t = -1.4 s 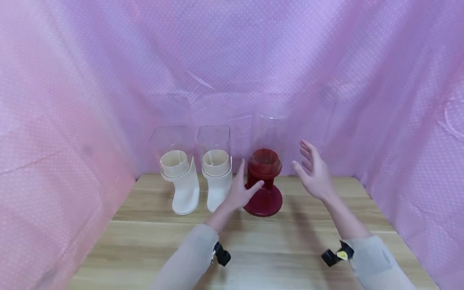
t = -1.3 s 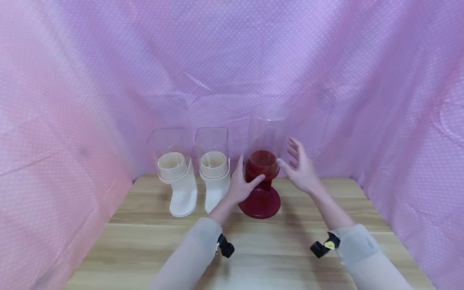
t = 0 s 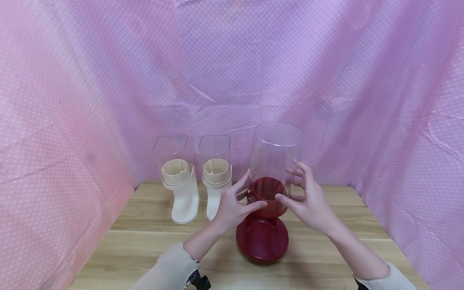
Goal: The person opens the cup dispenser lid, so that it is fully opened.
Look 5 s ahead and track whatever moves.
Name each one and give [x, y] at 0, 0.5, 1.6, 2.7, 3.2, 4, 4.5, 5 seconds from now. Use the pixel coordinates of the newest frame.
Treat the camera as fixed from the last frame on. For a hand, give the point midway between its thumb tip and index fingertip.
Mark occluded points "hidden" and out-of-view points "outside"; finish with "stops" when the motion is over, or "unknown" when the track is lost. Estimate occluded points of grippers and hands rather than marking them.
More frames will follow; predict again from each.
red cup dispenser base: [265, 219] [266, 236] [267, 248] [266, 247] stops
clear round dispenser lid: [274, 164] [278, 180] [278, 194] [275, 192] stops
left hand: [256, 186] [257, 204] [250, 215] [256, 222] [254, 221] [255, 220] [254, 221] [261, 224]
right hand: [285, 179] [288, 197] [293, 209] [282, 213] [279, 211] stops

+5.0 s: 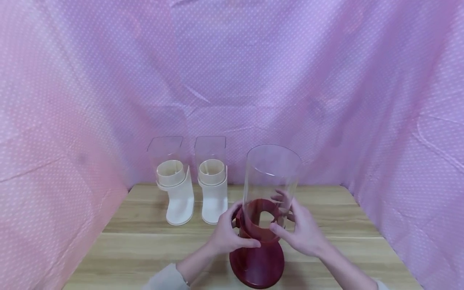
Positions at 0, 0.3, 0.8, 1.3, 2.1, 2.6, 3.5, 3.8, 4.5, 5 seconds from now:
clear round dispenser lid: [270, 189] [270, 191] [271, 189] [270, 189] [271, 190] [269, 189] [278, 182] [309, 150] [314, 145] [308, 161]
right hand: [271, 209] [274, 210] [273, 208] [274, 209] [273, 179] [273, 179] [287, 166] [324, 133] [323, 126] [313, 143]

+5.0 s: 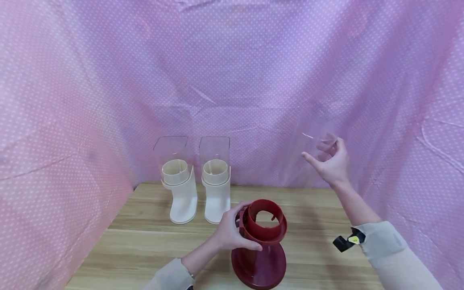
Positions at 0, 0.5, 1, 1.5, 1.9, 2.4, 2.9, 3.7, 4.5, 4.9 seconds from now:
red cup dispenser base: [262, 243] [261, 243] [261, 243] [260, 242] [252, 238] [252, 233] [255, 237] [252, 232] [253, 225] [257, 209]
clear round dispenser lid: [310, 161] [301, 179] [298, 188] [295, 190] stops
left hand: [258, 226] [258, 226] [257, 226] [256, 226] [252, 213] [256, 209] [264, 212] [261, 207] [262, 200] [265, 183]
right hand: [316, 144] [305, 164] [304, 174] [300, 179] stops

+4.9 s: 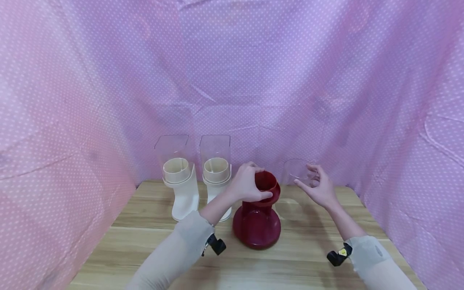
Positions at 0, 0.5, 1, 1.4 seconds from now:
red cup dispenser base: [260, 209] [258, 194] stops
left hand: [267, 182] [264, 168] stops

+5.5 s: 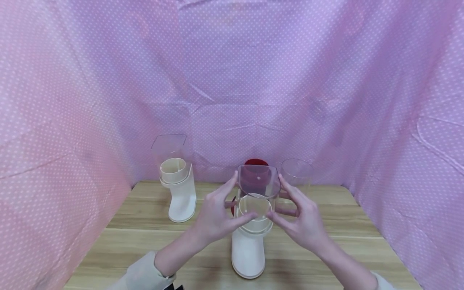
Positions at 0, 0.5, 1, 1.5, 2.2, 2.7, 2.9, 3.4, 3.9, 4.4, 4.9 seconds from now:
left hand: [245, 193] [243, 195] [237, 181] [238, 184] [241, 189] [243, 190] [242, 191] [243, 192] [242, 195] [244, 201] [246, 202]

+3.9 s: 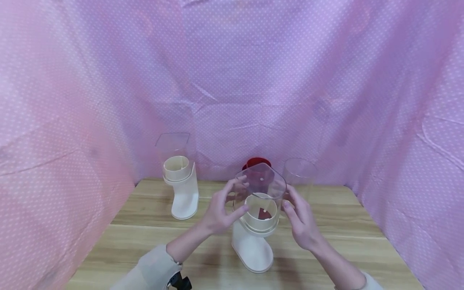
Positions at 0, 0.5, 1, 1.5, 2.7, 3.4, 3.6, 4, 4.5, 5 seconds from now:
left hand: [247, 196] [249, 202] [250, 203] [248, 205] [252, 207] [250, 209] [249, 208] [251, 214] stops
right hand: [279, 194] [280, 194] [282, 196] [282, 196] [281, 196] [251, 175] [245, 184] [246, 186] stops

